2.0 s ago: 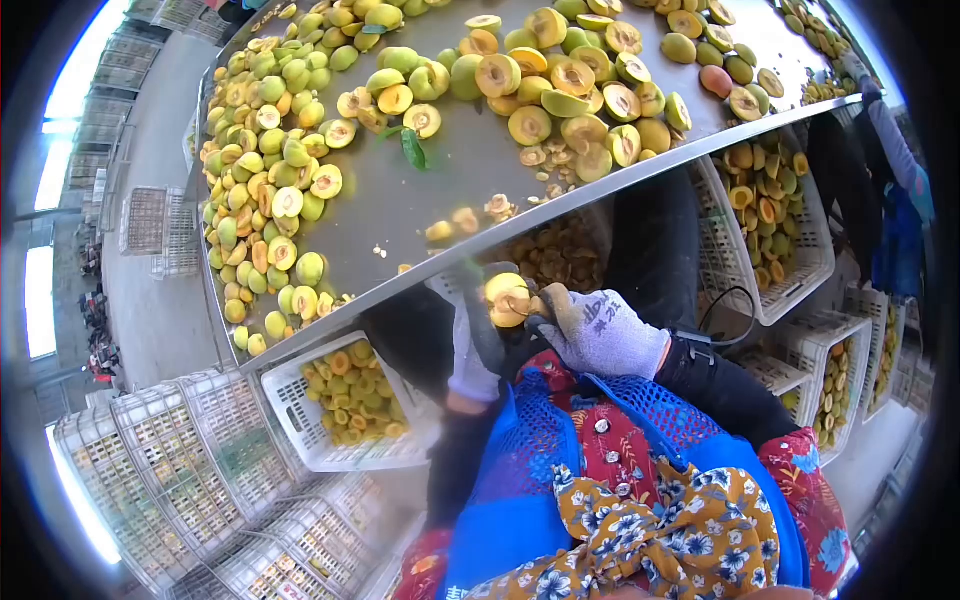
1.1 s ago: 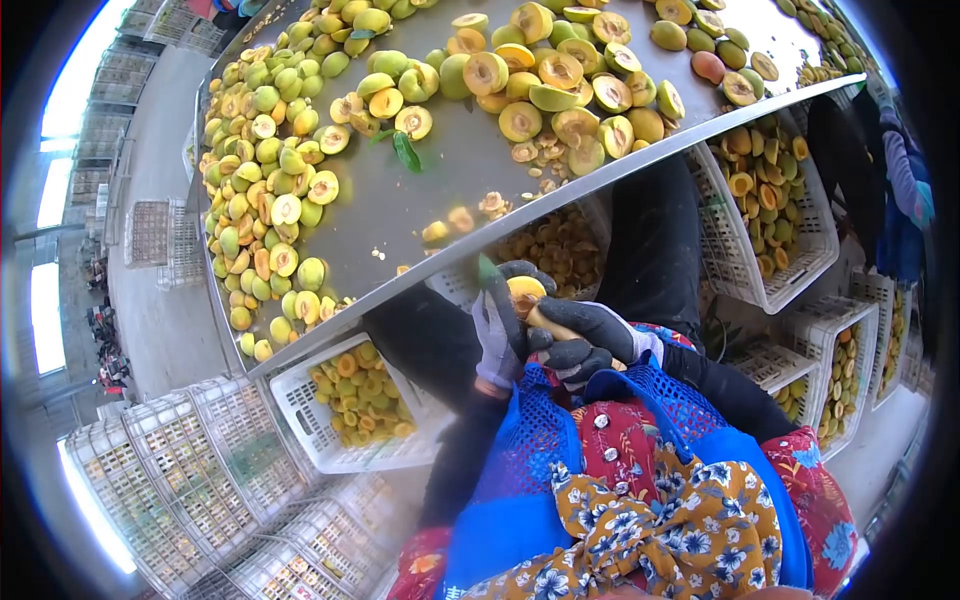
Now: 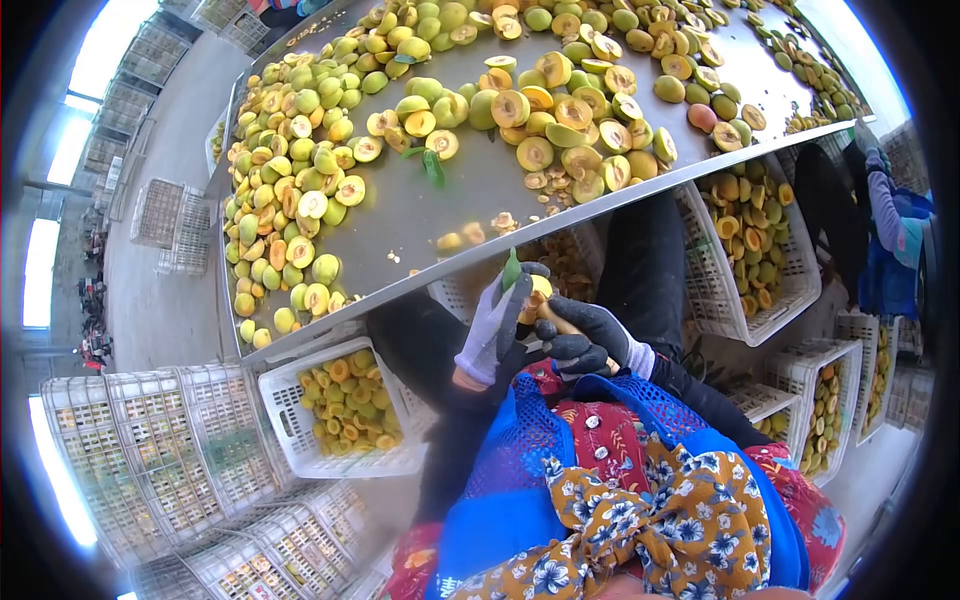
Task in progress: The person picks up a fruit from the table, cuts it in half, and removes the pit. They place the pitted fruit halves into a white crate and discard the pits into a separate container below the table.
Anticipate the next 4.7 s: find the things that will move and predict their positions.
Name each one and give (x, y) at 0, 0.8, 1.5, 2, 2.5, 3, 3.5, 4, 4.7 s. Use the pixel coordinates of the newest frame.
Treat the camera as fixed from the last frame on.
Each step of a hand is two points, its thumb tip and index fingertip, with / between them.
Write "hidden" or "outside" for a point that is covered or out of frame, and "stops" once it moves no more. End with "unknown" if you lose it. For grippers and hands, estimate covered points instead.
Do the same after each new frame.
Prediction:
wooden-handled pitting knife: (567, 328) (559, 315) (565, 253) (538, 266) (527, 260) (546, 288) (590, 245) (569, 260) (536, 290)
yellow plum half with leaf: (534, 295) (538, 299) (516, 297) (509, 305) (498, 330) hidden hidden hidden hidden
pale plum half with leaf: (441, 144) (441, 144) (441, 144) (441, 144) (441, 144) (442, 142) (470, 198) (517, 271) (508, 291)
left hand: (520, 272)/(543, 276) (537, 285)/(550, 284) (474, 278)/(524, 274) (500, 289)/(519, 288) (500, 332)/(496, 307) (435, 133)/(425, 122) (493, 192)/(483, 189) (534, 267)/(527, 245) (488, 264)/(511, 263)
right hand: (558, 299)/(545, 327) (546, 326)/(559, 321) (559, 263)/(556, 275) (528, 289)/(536, 262) (510, 285)/(512, 260) (540, 307)/(551, 289) (580, 267)/(589, 258) (551, 274)/(547, 265) (531, 313)/(544, 292)

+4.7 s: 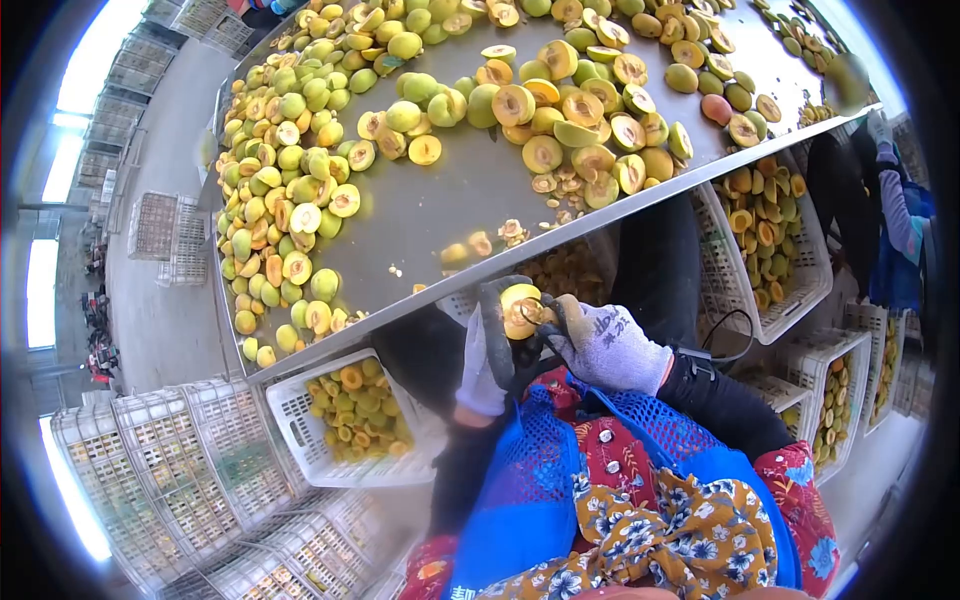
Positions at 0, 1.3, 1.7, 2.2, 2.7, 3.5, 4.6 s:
wooden-handled pitting knife: (552, 313) (583, 344) (585, 352) (579, 356) (584, 355) (556, 321) (580, 297)
pale plum half with leaf: (521, 310) (554, 330) (560, 325) (560, 332) (550, 323) hidden hidden
small yellow plum half: (425, 150) (425, 150) (425, 150) (425, 150) (425, 150) (425, 150) (394, 138)
left hand: (500, 293)/(524, 285) (564, 325)/(570, 317) (554, 302)/(562, 318) (568, 328)/(566, 309) (528, 303)/(557, 308) (343, 278)/(329, 273) (400, 148)/(380, 118)
right hand: (547, 339)/(560, 314) (566, 336)/(566, 370) (569, 331)/(567, 364) (558, 345)/(558, 373) (565, 326)/(566, 356) (550, 334)/(549, 320) (571, 306)/(579, 302)

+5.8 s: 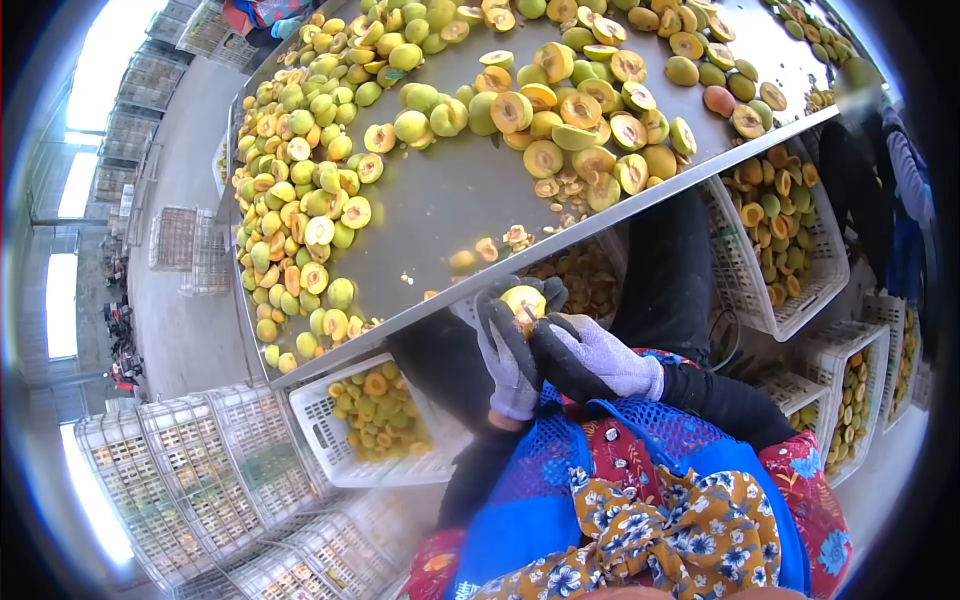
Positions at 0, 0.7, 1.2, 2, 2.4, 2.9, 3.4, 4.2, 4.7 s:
wooden-handled pitting knife: (546, 328) (574, 340) (599, 343) (599, 345) (600, 357) (585, 346) (595, 349) (591, 351) (610, 326)
small yellow plum half: (522, 306) (558, 317) (569, 317) (583, 321) (575, 325) (571, 328) (573, 320) (570, 323) (525, 325)
left hand: (493, 307)/(520, 283) (534, 294)/(557, 305) (550, 305)/(561, 304) (561, 294)/(581, 303) (566, 298)/(579, 311) (573, 305)/(580, 320) (565, 297)/(582, 307) (543, 285)/(582, 310) (487, 305)/(527, 295)
right hand: (536, 344)/(527, 335) (558, 349)/(560, 375) (588, 393)/(568, 371) (586, 326)/(579, 350) (583, 327)/(581, 355) (571, 368)/(565, 368) (583, 324)/(581, 357) (578, 327)/(575, 357) (612, 291)/(600, 332)

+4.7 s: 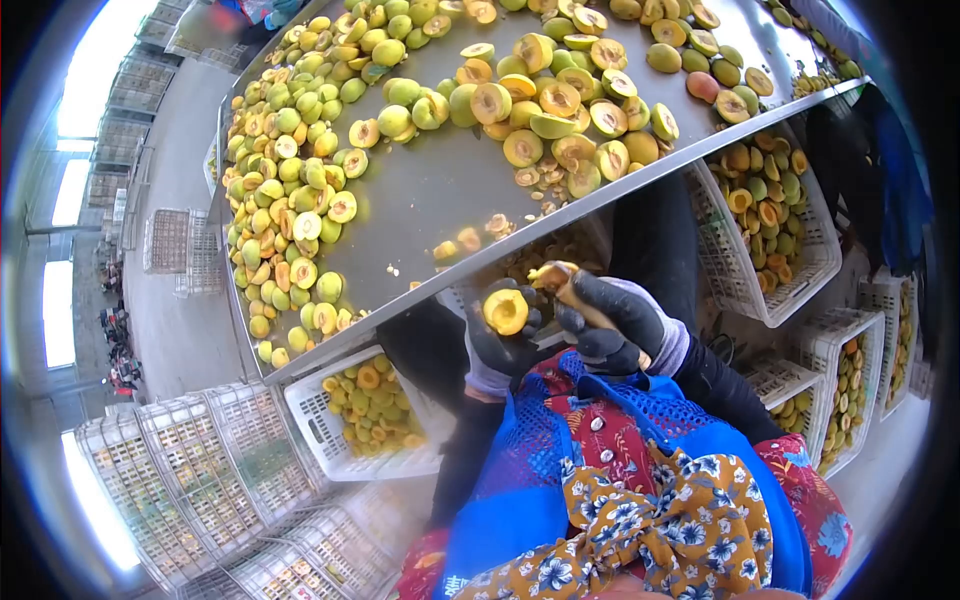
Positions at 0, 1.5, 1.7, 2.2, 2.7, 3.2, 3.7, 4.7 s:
wooden-handled pitting knife: (585, 309) (568, 288) (559, 288) (556, 320) (552, 323) (568, 345) (543, 323) (568, 299)
yellow-green plum half: (522, 147) (485, 299) (493, 307) (516, 313) (526, 309) (510, 304) hidden hidden
green-skinned plum half: (554, 126) (554, 126) (554, 126) (554, 126) (554, 126) (554, 126) (554, 126) (538, 288)
left hand: (469, 293)/(509, 283) (478, 290)/(490, 280) (498, 309)/(494, 286) (519, 312)/(527, 293) (501, 296)/(523, 294) (499, 296)/(513, 288) (439, 194)/(435, 201) (513, 270)/(532, 267)
right hand: (586, 275)/(575, 315) (548, 313)/(554, 260) (552, 314)/(552, 256) (538, 339)/(557, 315) (533, 342)/(548, 332) (564, 308)/(551, 361) (561, 339)/(537, 317) (551, 318)/(570, 307)

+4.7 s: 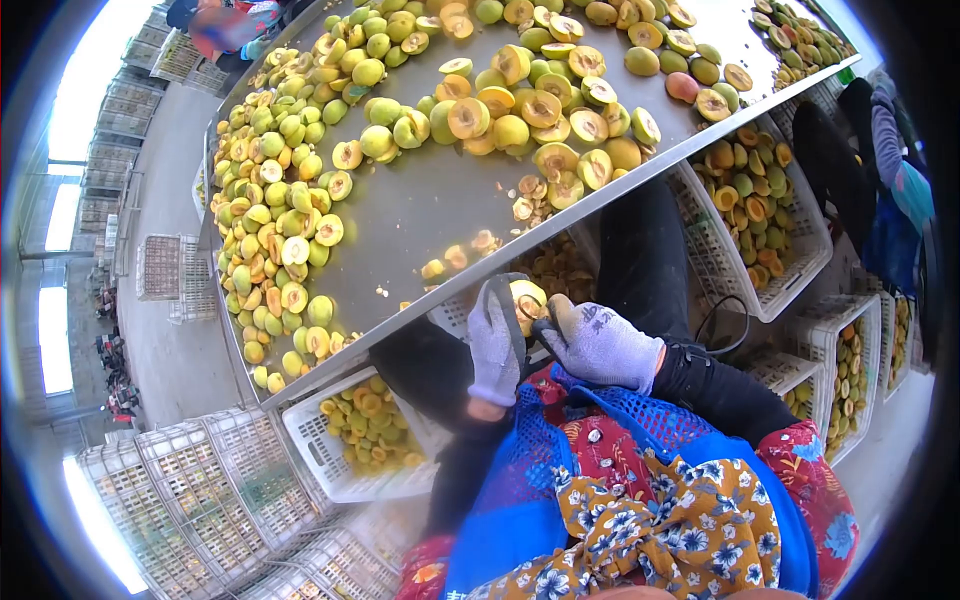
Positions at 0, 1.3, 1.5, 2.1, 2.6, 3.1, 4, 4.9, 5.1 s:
wooden-handled pitting knife: (557, 312) (561, 353) (560, 352) (556, 353) (547, 332) (576, 294) (534, 332) (548, 347) (551, 344)
green-skinned plum half: (526, 303) (539, 322) (540, 324) (532, 323) hidden hidden hidden hidden hidden
large orange-fleshed plum half: (468, 118) (468, 118) (468, 118) (468, 118) (468, 118) (481, 125) (494, 334) (526, 326) (532, 326)
left hand: (500, 287)/(519, 282) (523, 303)/(541, 305) (523, 298)/(549, 314) (502, 294)/(541, 305) (371, 385)/(357, 381) (487, 126)/(457, 106) (472, 314)/(494, 311) (505, 303)/(516, 308) (518, 315)/(511, 297)
right hand: (541, 332)/(559, 320) (546, 329)/(548, 357) (545, 332)/(547, 365) (539, 329)/(539, 358) (544, 339)/(558, 359) (567, 297)/(575, 318) (523, 360)/(543, 338) (552, 391)/(531, 377) (536, 363)/(536, 364)

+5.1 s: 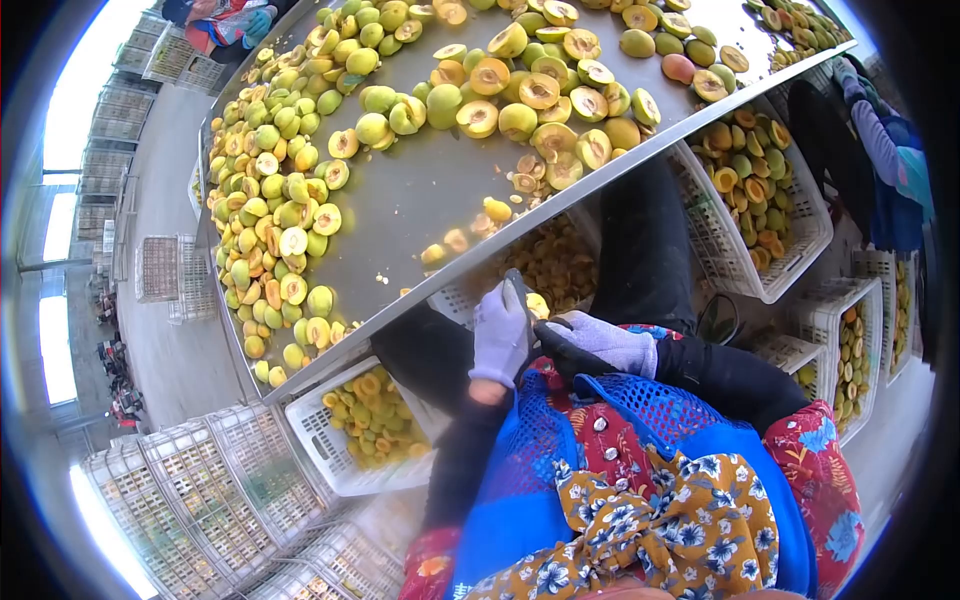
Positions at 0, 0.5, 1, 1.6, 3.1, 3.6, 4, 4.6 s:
wooden-handled pitting knife: (555, 325) (554, 311) (554, 314) (546, 313) (567, 334) (559, 344) (559, 312) (582, 258)
large orange-fleshed plum half: (535, 307) (521, 305) (515, 304) (518, 289) (540, 304) (462, 325) hidden hidden
left hand: (520, 297)/(513, 278) (502, 306)/(490, 271) (484, 286)/(510, 276) (506, 290)/(512, 268) (510, 283)/(546, 286) (467, 306)/(460, 298) (403, 243)/(382, 227) (474, 173)/(512, 170)
right hand: (541, 345)/(540, 346) (539, 325)/(555, 311) (536, 334)/(555, 317) (531, 316)/(533, 339) (547, 303)/(552, 335) (555, 352)/(548, 361) (546, 309)/(549, 334) (581, 269)/(584, 275)

